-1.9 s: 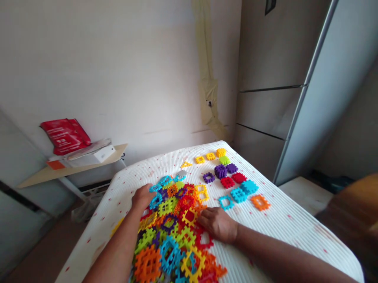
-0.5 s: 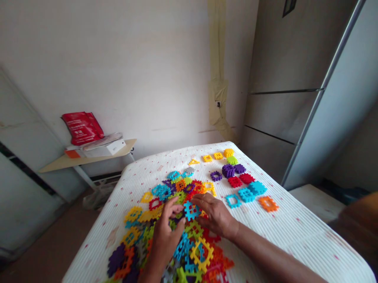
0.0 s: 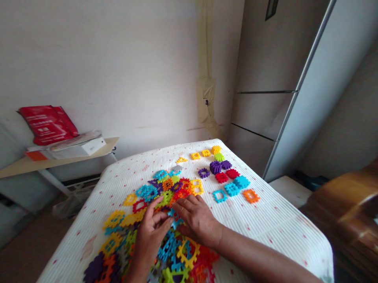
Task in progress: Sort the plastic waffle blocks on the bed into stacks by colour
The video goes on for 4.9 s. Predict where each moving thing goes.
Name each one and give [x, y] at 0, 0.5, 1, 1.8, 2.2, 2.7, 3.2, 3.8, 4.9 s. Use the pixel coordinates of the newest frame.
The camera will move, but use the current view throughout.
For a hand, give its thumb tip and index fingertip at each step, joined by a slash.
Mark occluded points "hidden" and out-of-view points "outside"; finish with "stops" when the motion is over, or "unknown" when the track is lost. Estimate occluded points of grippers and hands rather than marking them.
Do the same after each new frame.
light blue four-hole waffle block: [175, 218] [225, 188] [231, 188] stops
solid lime green waffle block: hidden hidden hidden hidden [175, 179] [175, 179] [175, 178] [171, 198] [171, 214]
left hand: [173, 215]/[162, 198] [168, 214]/[159, 199] [168, 213]/[160, 200] [166, 213]/[162, 201] [163, 199]/[166, 195] [172, 183]/[173, 179] [172, 183]/[171, 175] [165, 206]/[166, 197] [166, 214]/[159, 206]
right hand: [177, 231]/[172, 207] [226, 193]/[219, 185] [237, 193]/[229, 187] [237, 193]/[225, 185] [196, 216]/[198, 220] [192, 218]/[197, 221] [192, 218]/[196, 219] [194, 213]/[197, 218] [174, 228]/[169, 206]

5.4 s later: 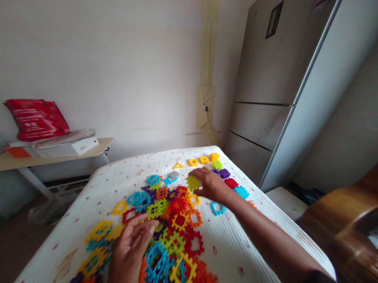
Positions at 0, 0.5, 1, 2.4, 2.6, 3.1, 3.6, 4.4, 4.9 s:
solid lime green waffle block: [193, 182] [217, 161] [216, 163] [218, 163] [218, 163] [218, 163] [218, 163] [218, 163] hidden
solid lime green waffle block: [155, 186] [155, 186] [155, 186] hidden hidden [161, 205] [178, 218] [169, 237] [214, 162]
left hand: [153, 226]/[146, 217] [151, 226]/[146, 220] [153, 225]/[148, 222] [158, 192]/[160, 188] [157, 194]/[160, 186] [153, 234]/[166, 213] [166, 253]/[181, 229] [167, 228]/[154, 214] [157, 226]/[145, 215]
right hand: [197, 191]/[190, 176] [221, 166]/[216, 159] [220, 168]/[214, 161] [182, 223]/[184, 228] [182, 223]/[184, 228] [186, 212]/[182, 211] [186, 229]/[177, 213] [169, 254]/[162, 222] [215, 167]/[209, 157]

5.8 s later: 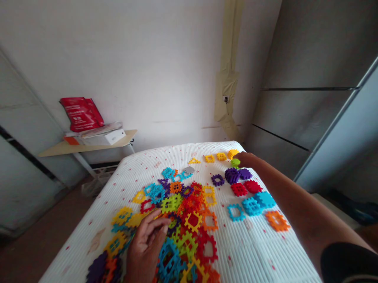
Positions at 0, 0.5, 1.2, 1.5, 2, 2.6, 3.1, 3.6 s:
lime green four-hole waffle block: [172, 204] [172, 204] [172, 204] [172, 202] [170, 204] [170, 203] [171, 206] [173, 223]
left hand: [166, 225]/[159, 213] [156, 222]/[157, 216] [163, 210]/[170, 197] [163, 209]/[170, 199] [162, 213]/[166, 200] [162, 211]/[165, 198] [160, 214]/[162, 203] [168, 232]/[167, 209]
right hand: [240, 167]/[232, 159] [230, 169]/[221, 162] [195, 230]/[192, 225] [195, 229]/[190, 224] [195, 229]/[191, 224] [195, 229]/[190, 223] [195, 228]/[191, 224] [197, 224]/[192, 218]

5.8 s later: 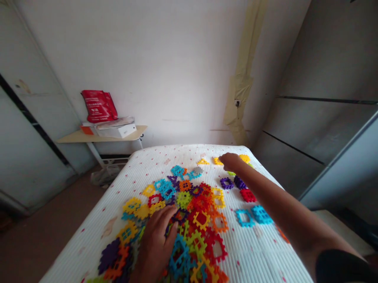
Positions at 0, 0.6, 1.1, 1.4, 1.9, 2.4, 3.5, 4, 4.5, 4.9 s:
lime green four-hole waffle block: [184, 200] [184, 197] [185, 197] [184, 193] [190, 219] [195, 230] hidden [230, 169] [229, 170] [233, 171]
left hand: [172, 221]/[176, 210] [174, 201]/[185, 191] [177, 199]/[183, 193] [177, 199]/[181, 188] [185, 230]/[185, 218] [190, 232]/[189, 226] [175, 219]/[174, 216] [173, 220]/[174, 218] [174, 219]/[175, 219] [180, 217]/[185, 210]

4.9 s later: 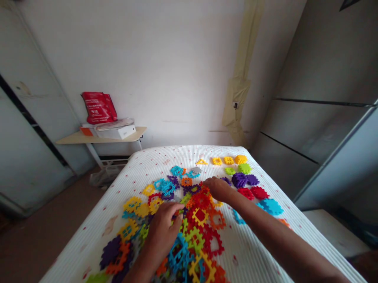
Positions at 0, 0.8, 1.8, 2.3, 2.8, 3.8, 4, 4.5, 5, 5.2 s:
solid lime green waffle block: hidden hidden hidden [200, 188] [196, 207] [241, 164] [248, 163] [245, 165] stops
left hand: [179, 214]/[184, 208] [193, 197]/[194, 195] [197, 198]/[193, 193] [185, 191]/[188, 191] [183, 210]/[181, 209] [180, 212]/[175, 212] [174, 211]/[170, 212] stops
right hand: [212, 187]/[204, 186] [207, 205]/[203, 201] [206, 212]/[208, 208] [207, 211]/[209, 209] [204, 209]/[193, 195] [234, 173]/[228, 159] [250, 167]/[240, 158] [246, 172]/[239, 162] stops

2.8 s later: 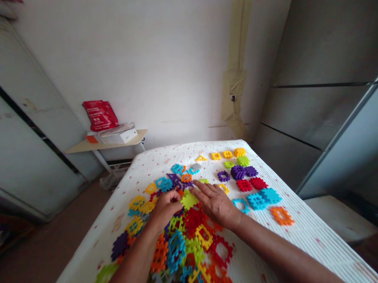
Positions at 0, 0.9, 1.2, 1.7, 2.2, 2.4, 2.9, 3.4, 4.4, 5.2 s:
solid lime green waffle block: [188, 200] [230, 156] [242, 155] [240, 157] stops
lime green waffle block: [203, 182] [203, 182] [203, 182] [203, 182] [203, 182] [203, 182] [203, 182] [198, 184] [219, 157] [226, 163]
left hand: [182, 204]/[179, 204] [177, 206]/[174, 206] [172, 206]/[169, 207] [171, 207]/[168, 208] [171, 207]/[169, 209] stops
right hand: [202, 202]/[191, 190] [230, 166]/[224, 153] [248, 159]/[238, 151] [245, 165]/[237, 155] [245, 164]/[238, 155] [246, 164]/[238, 154] [209, 177]/[207, 172] [198, 191]/[199, 182] [223, 163]/[218, 155] [222, 162]/[223, 158]

